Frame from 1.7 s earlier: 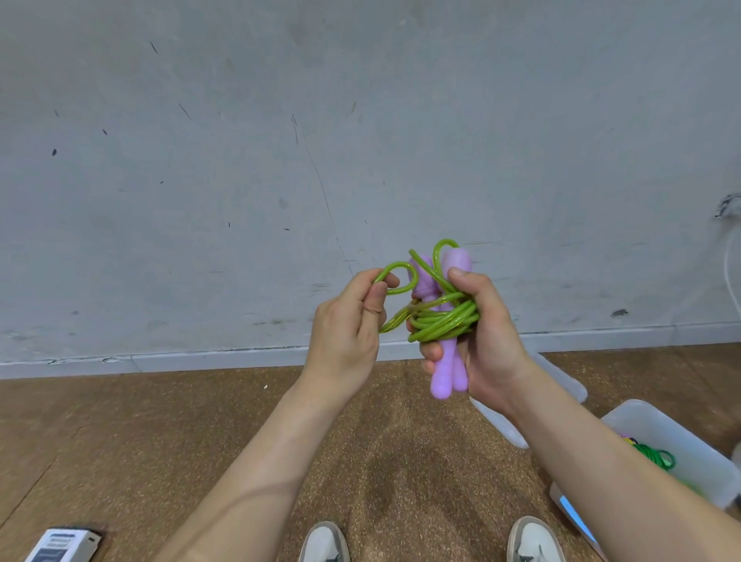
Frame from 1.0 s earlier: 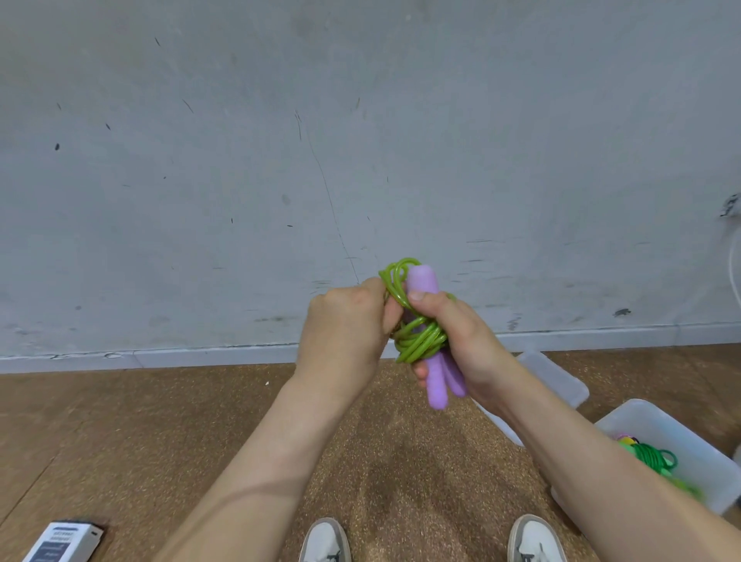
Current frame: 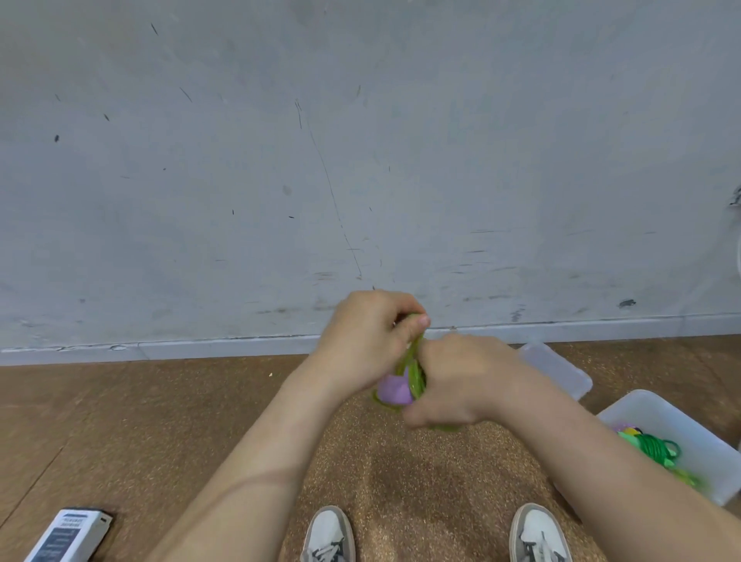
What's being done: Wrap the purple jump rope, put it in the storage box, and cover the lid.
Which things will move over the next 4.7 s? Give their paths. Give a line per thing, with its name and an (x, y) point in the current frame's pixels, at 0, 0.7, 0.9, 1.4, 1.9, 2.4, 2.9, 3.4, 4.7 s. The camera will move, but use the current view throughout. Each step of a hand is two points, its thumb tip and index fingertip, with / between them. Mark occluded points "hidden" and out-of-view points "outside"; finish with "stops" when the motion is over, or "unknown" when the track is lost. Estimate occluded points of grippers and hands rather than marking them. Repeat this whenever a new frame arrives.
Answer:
green jump rope with purple handles: (403, 382) (415, 349) (397, 363) (409, 361) (426, 317) (461, 301) (535, 326) (634, 406) (557, 502)
clear storage box with blue latches: (654, 461) (654, 461) (654, 461) (654, 461) (654, 461) (654, 461) (654, 461) (654, 461) (618, 474)
left hand: (426, 315)/(428, 324) (383, 308)/(368, 314) (381, 323)/(363, 338) (391, 341)/(398, 338) (412, 282)/(429, 277) (522, 301)/(503, 306) (547, 306)/(574, 308) (640, 375)/(658, 402) (547, 455)/(571, 446)
right hand: (400, 411)/(418, 378) (412, 372)/(416, 301) (399, 383)/(392, 324) (402, 356)/(398, 321) (444, 306)/(432, 294) (482, 338)/(487, 282) (544, 320)/(536, 299) (640, 381)/(636, 374) (579, 504)/(584, 456)

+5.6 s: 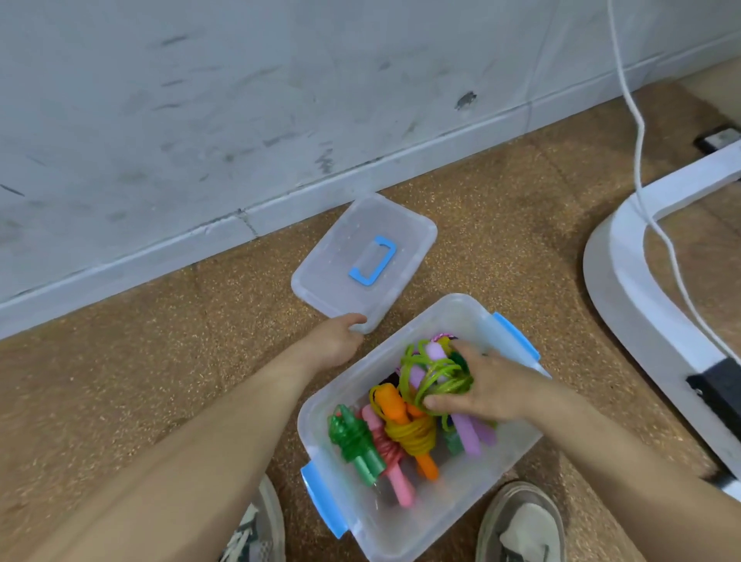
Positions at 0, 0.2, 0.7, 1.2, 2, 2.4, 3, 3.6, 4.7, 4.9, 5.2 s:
green jump rope with purple handles: (443, 388) (452, 399) (460, 404) (460, 404) hidden hidden hidden hidden hidden hidden hidden
clear storage box with blue latches: (423, 426) (423, 426) (423, 426) (423, 426) (423, 415) (368, 426) (353, 444) (350, 456) (346, 458) (347, 456) (344, 451)
clear lid with blue handle: (365, 261) (365, 259) (358, 246) (426, 386) (431, 435) (371, 451) (343, 461) (341, 460) (338, 460) (339, 458) (335, 455)
left hand: (360, 331)/(364, 315) (372, 333)/(362, 308) (361, 307)/(348, 301) (358, 519)/(358, 484) (358, 503)/(347, 510) (267, 501)/(262, 512) (237, 482)/(226, 525) (246, 487)/(207, 424) (240, 485)/(222, 483) (235, 510)/(208, 479) (236, 508)/(212, 467)
right hand: (422, 399)/(447, 338) (424, 349)/(433, 316) (425, 303)/(420, 296) (557, 336)/(559, 317) (541, 372)/(536, 361) (479, 403)/(490, 414) (434, 384)/(461, 395) (386, 420)/(393, 343) (385, 424)/(438, 371) (381, 422)/(442, 371) (386, 413)/(440, 369)

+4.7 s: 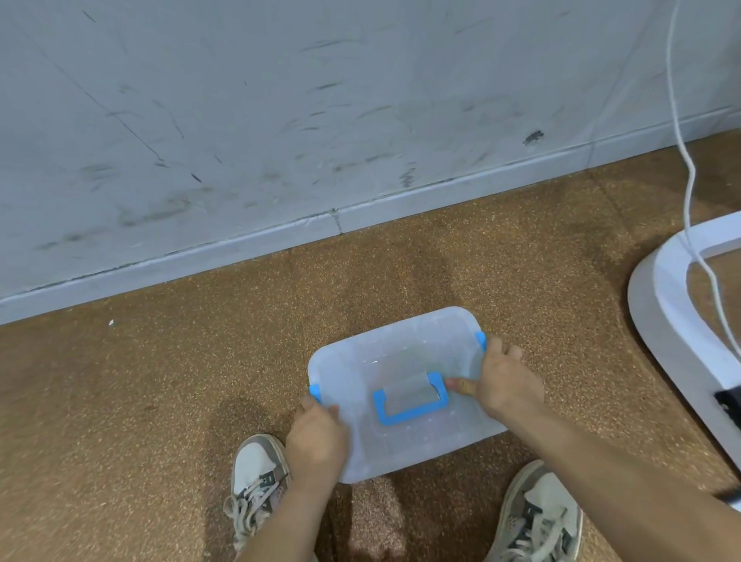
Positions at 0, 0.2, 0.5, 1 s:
clear storage box with blue latches: (409, 400) (409, 399) (408, 394) (376, 334)
clear lid with blue handle: (408, 393) (408, 392) (407, 389) (375, 328)
left hand: (328, 405)/(313, 404) (323, 422)/(303, 399) (326, 419)/(309, 389) (317, 378)/(298, 343)
right hand: (442, 379)/(488, 349) (439, 377)/(490, 351) (443, 372)/(490, 348) (436, 349)/(457, 306)

